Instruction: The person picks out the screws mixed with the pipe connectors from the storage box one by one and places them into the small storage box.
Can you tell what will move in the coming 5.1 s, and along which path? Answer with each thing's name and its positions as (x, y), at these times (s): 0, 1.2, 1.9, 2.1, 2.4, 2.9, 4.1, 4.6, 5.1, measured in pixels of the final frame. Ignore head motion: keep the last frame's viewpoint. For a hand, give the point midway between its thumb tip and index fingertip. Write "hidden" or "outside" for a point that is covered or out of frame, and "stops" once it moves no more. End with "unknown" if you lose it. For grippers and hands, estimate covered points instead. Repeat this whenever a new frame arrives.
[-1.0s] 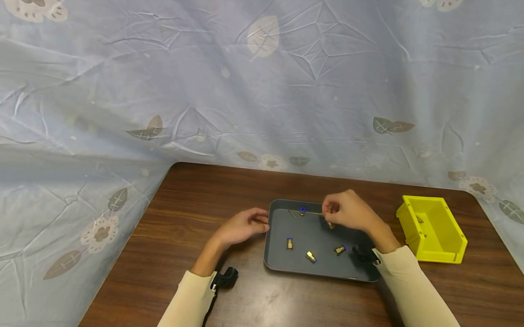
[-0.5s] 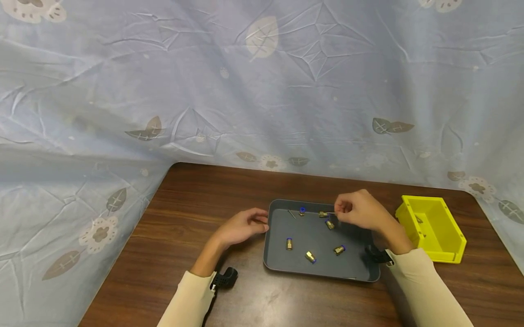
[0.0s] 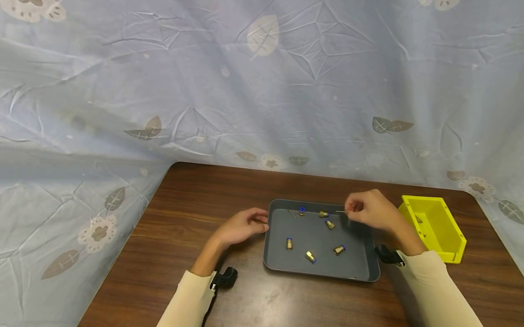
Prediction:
thin metal screw: (341, 212) (370, 208) (396, 208) (402, 206) (407, 206) (427, 207) hidden hidden hidden
right hand: (336, 211) (364, 208) (388, 209) (393, 208) (399, 207) (414, 207) (411, 204) (399, 204) (385, 207)

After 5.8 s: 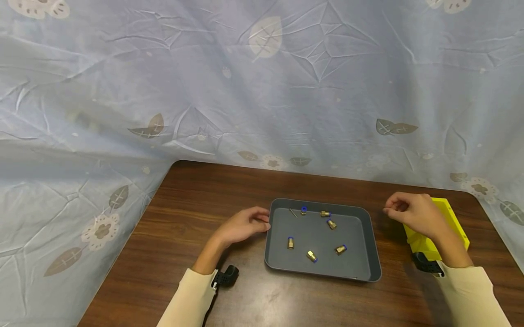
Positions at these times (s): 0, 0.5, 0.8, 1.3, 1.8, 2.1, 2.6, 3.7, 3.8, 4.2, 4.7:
right hand: (373, 208) (365, 207) (362, 208) (355, 211) (350, 212) (346, 210) (330, 208) (289, 210) (287, 210) (283, 211) (285, 217)

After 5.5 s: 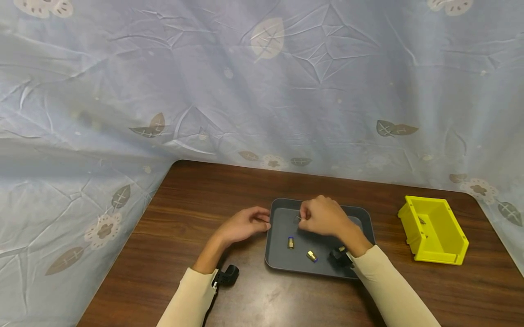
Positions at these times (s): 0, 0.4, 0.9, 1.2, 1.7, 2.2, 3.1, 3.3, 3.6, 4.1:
thin metal screw: (299, 218) (305, 216) (315, 213) (322, 210) (334, 209) (340, 207) (350, 207) (352, 207) (357, 206) (371, 205)
right hand: (294, 219) (301, 218) (310, 214) (317, 212) (328, 210) (333, 210) (342, 208) (345, 208) (350, 208) (363, 207)

